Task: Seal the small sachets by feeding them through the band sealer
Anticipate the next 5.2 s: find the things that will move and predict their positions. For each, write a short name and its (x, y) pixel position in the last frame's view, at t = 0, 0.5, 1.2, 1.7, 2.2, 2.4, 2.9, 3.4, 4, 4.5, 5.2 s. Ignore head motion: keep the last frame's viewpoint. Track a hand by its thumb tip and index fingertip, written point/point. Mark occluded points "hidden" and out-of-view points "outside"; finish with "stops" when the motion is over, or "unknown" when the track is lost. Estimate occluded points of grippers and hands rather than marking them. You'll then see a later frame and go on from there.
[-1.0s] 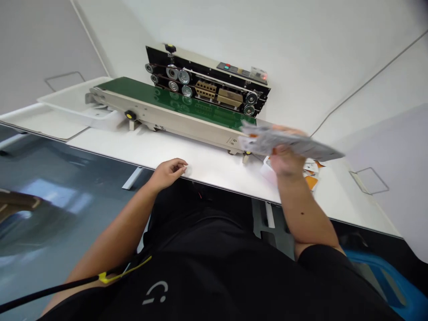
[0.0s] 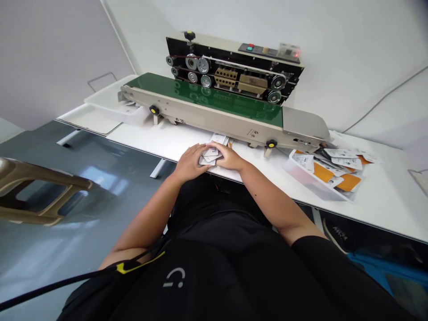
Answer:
white printed sachet: hidden (209, 155) (204, 149) (233, 110) (276, 94) (268, 92) (125, 70) stops
white printed sachet: hidden hidden hidden hidden hidden hidden hidden (210, 150) (221, 138) (278, 92) (211, 85)
left hand: (213, 167)/(209, 148) (210, 164)/(208, 149) (200, 153)/(203, 153) (206, 159)/(203, 144) (208, 161)/(204, 144) stops
right hand: (216, 162)/(205, 146) (215, 156)/(208, 155) (209, 155)/(204, 141) (246, 120)/(244, 114) (280, 96)/(286, 94) (286, 94)/(287, 91) (212, 159)/(202, 145) (219, 152)/(210, 149) (226, 136)/(228, 136) (290, 91)/(292, 89) (295, 88)/(291, 89)

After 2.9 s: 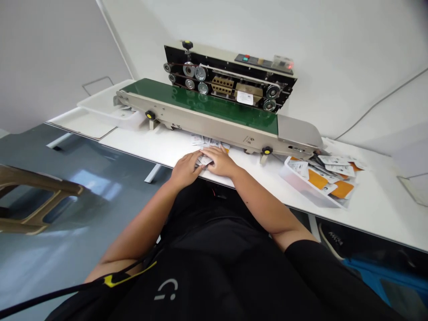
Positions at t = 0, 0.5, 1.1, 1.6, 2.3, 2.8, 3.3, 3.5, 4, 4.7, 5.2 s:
white printed sachet: hidden (206, 157) (217, 145) (272, 102) (207, 95) stops
white printed sachet: hidden hidden (214, 168) (214, 168) (214, 168) (213, 169) (229, 163) (228, 167) (285, 106) (145, 74) (145, 74)
left hand: (205, 166)/(203, 152) (205, 166)/(201, 151) (204, 166)/(203, 152) (205, 167)/(204, 152) (205, 168)/(204, 153) (205, 168)/(205, 154) (205, 168)/(205, 154) (205, 167)/(205, 154) (205, 168)/(206, 154) (205, 167)/(204, 155) (194, 156)/(195, 153)
right hand: (209, 166)/(198, 151) (215, 159)/(206, 155) (222, 143)/(224, 143) (284, 101)/(286, 98) (288, 98)/(285, 99) (220, 177)/(216, 168) (238, 162)/(240, 161) (241, 163)/(245, 164) (299, 97)/(298, 99) (253, 126)/(248, 122) (205, 169)/(201, 155)

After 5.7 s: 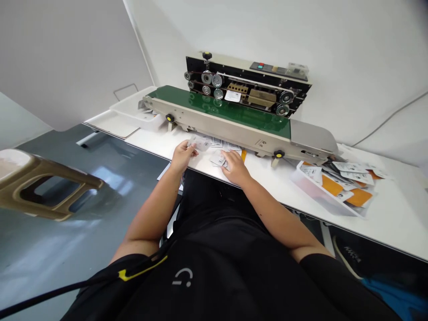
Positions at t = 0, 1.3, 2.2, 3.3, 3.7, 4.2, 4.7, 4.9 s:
white printed sachet: (199, 144) (290, 107) (160, 86) stops
white printed sachet: hidden hidden (215, 162) (216, 158) (216, 160) (233, 136) (305, 112) (302, 111)
left hand: (196, 144)/(196, 146) (207, 168)/(212, 161) (212, 169)/(215, 156) (208, 166)/(211, 157) (210, 169)/(217, 159) (209, 168)/(214, 153) (209, 169)/(214, 156) (209, 169)/(214, 156)
right hand: (222, 167)/(220, 151) (293, 109)/(294, 107) (217, 167)/(214, 156) (222, 155)/(223, 152) (222, 155)/(228, 155) (237, 145)/(236, 145) (308, 112)/(307, 112) (306, 115)/(306, 114)

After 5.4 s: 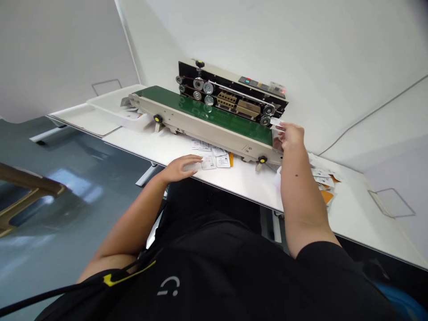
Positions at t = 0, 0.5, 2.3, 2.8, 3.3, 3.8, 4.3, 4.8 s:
white printed sachet: (276, 124) (271, 120) (168, 79) (168, 79) (168, 79) (168, 79) hidden hidden
orange sachet: (231, 160) (231, 160) (231, 160) (231, 160) (231, 160) (231, 160) (231, 160) (227, 168)
translucent white plastic bin: (120, 108) (120, 108) (126, 114) (125, 112) (123, 109) (122, 106) stops
left hand: (197, 172)/(202, 162) (199, 171)/(203, 163) (151, 96)/(146, 97) unknown

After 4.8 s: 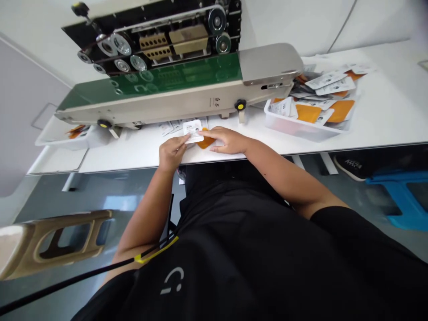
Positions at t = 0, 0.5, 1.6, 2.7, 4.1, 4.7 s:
white printed sachet: (193, 131) (207, 110) (188, 48) (188, 48) (188, 48) hidden
orange sachet: (205, 140) (204, 140) (195, 138) (190, 143) (192, 36) outside
left hand: (187, 143)/(191, 136) (202, 156)/(202, 137) (190, 142)/(189, 131) (188, 144)/(189, 147) (186, 143)/(187, 142) (192, 150)/(195, 142)
right hand: (211, 149)/(196, 134) (220, 116)/(213, 113) (194, 141)/(192, 120) (197, 137)/(191, 129) (233, 39)/(231, 34) (211, 57)/(205, 50)

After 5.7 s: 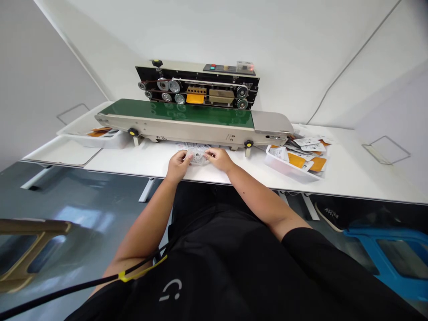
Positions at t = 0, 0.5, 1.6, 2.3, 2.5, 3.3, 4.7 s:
bunch of small sachets: (194, 149) (194, 149) (194, 149) (192, 151) (197, 153) (198, 155) (202, 154)
white printed sachet: (199, 157) (196, 152) (237, 104) (204, 104) stops
white printed sachet: hidden hidden hidden hidden hidden (199, 157) (241, 99)
left hand: (193, 155)/(192, 158) (191, 154)/(189, 159) (193, 156)/(193, 160) (201, 162)/(201, 152) (200, 163)/(201, 151) (198, 158)/(197, 151) (195, 157)/(192, 150)
right hand: (203, 155)/(203, 157) (208, 148)/(210, 150) (241, 107)/(242, 107) (199, 160)/(195, 149) (199, 161)/(197, 152) (204, 157)/(197, 152) (236, 107)/(237, 102)

